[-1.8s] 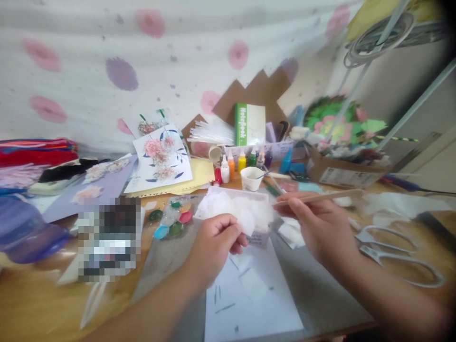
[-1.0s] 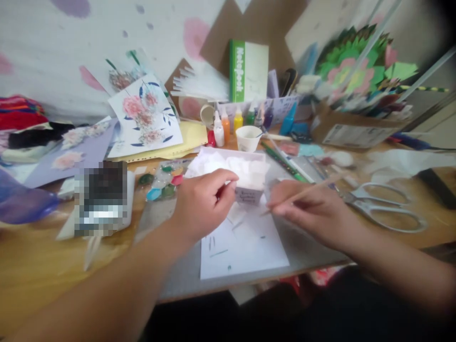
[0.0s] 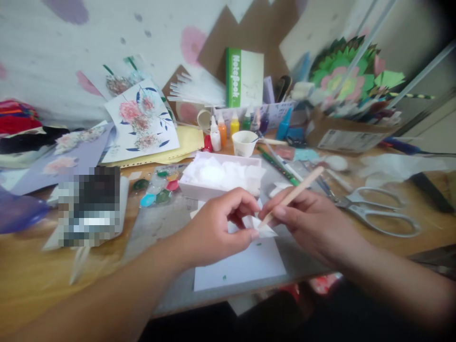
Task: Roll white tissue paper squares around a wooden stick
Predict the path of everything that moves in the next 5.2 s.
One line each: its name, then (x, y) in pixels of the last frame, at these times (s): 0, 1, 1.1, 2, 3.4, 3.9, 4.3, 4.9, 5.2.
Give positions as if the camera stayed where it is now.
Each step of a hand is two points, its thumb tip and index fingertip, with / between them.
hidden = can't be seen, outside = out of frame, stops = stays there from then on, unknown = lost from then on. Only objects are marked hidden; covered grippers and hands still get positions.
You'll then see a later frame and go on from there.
wooden stick: (292, 196) (318, 198) (317, 197) (316, 201) (317, 202) (336, 165) (327, 189) (314, 200) (315, 204)
white tissue square: (261, 228) (253, 218) (253, 219) (252, 220) (252, 212) (270, 184) (253, 211) (245, 213) (246, 215)
left hand: (256, 232)/(256, 216) (250, 221)/(249, 228) (251, 222)/(249, 228) (252, 224)/(249, 229) (251, 216)/(244, 229) (220, 177)/(217, 185) (262, 218)/(253, 212) (254, 217)/(246, 222) (254, 217)/(246, 224)
right hand: (272, 207)/(268, 208) (290, 211)/(282, 211) (288, 209)/(281, 212) (284, 214)/(280, 214) (278, 212)/(272, 213) (305, 175)/(309, 177) (291, 208)/(289, 205) (283, 210)/(275, 209) (281, 215)/(276, 217)

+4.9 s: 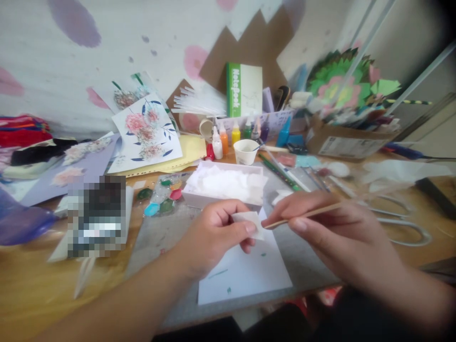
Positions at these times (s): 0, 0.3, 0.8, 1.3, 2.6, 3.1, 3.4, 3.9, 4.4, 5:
right hand: (286, 221)/(279, 221) (284, 227)/(280, 229) (285, 228)/(281, 227) (286, 231)/(279, 231) stops

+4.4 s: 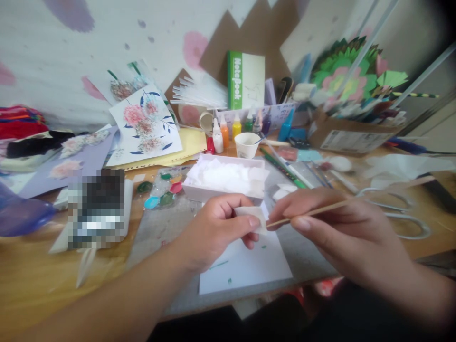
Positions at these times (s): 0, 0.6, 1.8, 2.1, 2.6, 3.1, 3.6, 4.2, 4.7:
wooden stick: (325, 209) (326, 208) (326, 208) (331, 204) (334, 205) (335, 217) (334, 215) (343, 171) (347, 173)
white tissue square: (253, 219) (253, 218) (254, 218) (260, 215) (260, 211) (259, 211) (257, 214) (268, 187) (275, 197)
left hand: (262, 220)/(256, 227) (262, 221)/(257, 226) (264, 221)/(258, 225) (253, 207)/(244, 204) (262, 218)/(258, 229) (261, 224)/(257, 230) (257, 224)/(254, 233) (237, 203)/(233, 212) (222, 181)/(224, 175)
right hand: (288, 220)/(281, 222) (287, 221)/(280, 222) (285, 221)/(280, 223) (286, 216)/(276, 220) (281, 215)/(275, 218) (276, 220)/(270, 226) (276, 218)/(268, 223) (299, 180)/(295, 186) (312, 187)/(313, 188)

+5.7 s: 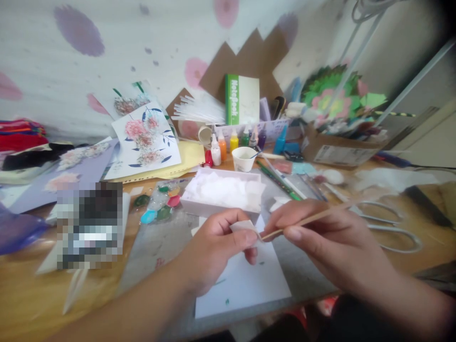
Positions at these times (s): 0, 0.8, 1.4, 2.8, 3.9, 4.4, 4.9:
wooden stick: (312, 218) (312, 218) (310, 209) (313, 193) (327, 213) (331, 219) (334, 224)
white tissue square: hidden hidden hidden hidden (270, 239) (266, 245) (267, 248)
left hand: (259, 236)/(252, 242) (257, 228)/(252, 233) (254, 228)/(256, 240) (242, 239)/(243, 249) (267, 235)/(253, 239) (267, 244)/(257, 247) (270, 245)/(258, 249)
right hand: (283, 233)/(276, 232) (280, 234)/(275, 237) (272, 224)/(268, 228) (283, 200)/(281, 207) (292, 226)/(285, 231) (303, 229)/(290, 234) (303, 235)/(286, 238)

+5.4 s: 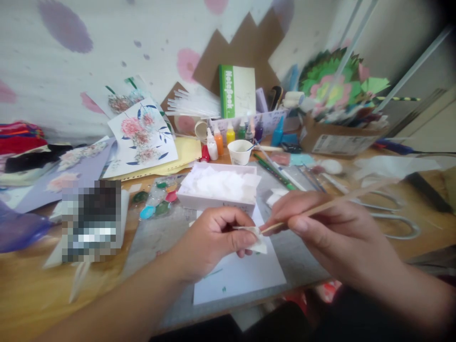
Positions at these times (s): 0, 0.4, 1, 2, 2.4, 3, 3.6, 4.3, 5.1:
wooden stick: (321, 208) (323, 206) (323, 214) (318, 188) (330, 179) (309, 198) (308, 207) (308, 206) (314, 204)
white tissue square: (255, 239) (256, 239) (254, 230) (255, 212) (266, 204) (248, 237) (245, 240) (246, 243) (250, 242)
left hand: (262, 238)/(253, 242) (262, 238)/(251, 242) (250, 230)/(248, 234) (235, 213)/(231, 219) (213, 187)/(214, 184) (253, 223)/(242, 233) (251, 224)/(239, 234) (253, 228)/(242, 236) (257, 226)/(244, 236)
right hand: (285, 220)/(269, 227) (287, 219)/(271, 230) (279, 220)/(267, 228) (291, 194)/(286, 203) (300, 185)/(295, 193) (283, 210)/(276, 214) (275, 216)/(263, 223) (279, 215)/(263, 225) (283, 215)/(270, 225)

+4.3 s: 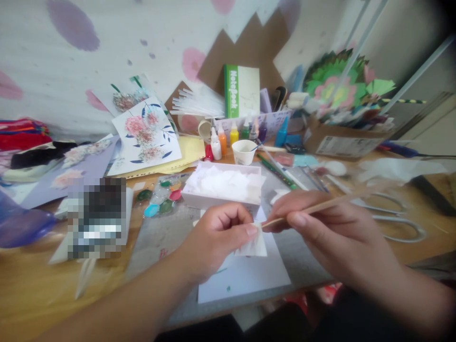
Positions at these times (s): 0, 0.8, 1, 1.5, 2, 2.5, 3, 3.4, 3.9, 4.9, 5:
wooden stick: (319, 206) (326, 204) (324, 205) (326, 204) (339, 237) (354, 187) (359, 188) (337, 223) (337, 190) (334, 197) (331, 196)
white tissue square: (254, 242) (258, 242) (258, 242) (260, 236) (259, 238) (269, 210) (278, 215) (258, 227) (254, 212) (260, 227) (258, 224)
left hand: (260, 227)/(248, 236) (264, 226)/(250, 235) (263, 227)/(251, 235) (261, 226)/(253, 226) (256, 231)/(250, 239) (237, 210)/(235, 218) (234, 204)/(232, 188) (261, 229)/(252, 238) (240, 209)/(239, 219) (256, 219)/(250, 229) (256, 215)/(250, 227)
right hand: (289, 215)/(273, 224) (293, 215)/(280, 224) (293, 217)/(281, 225) (291, 214)/(279, 222) (279, 229)/(267, 233) (309, 192)/(295, 201) (314, 195)/(302, 208) (280, 225)/(268, 230) (290, 198)/(279, 207) (296, 210)/(289, 215) (297, 209)/(287, 211)

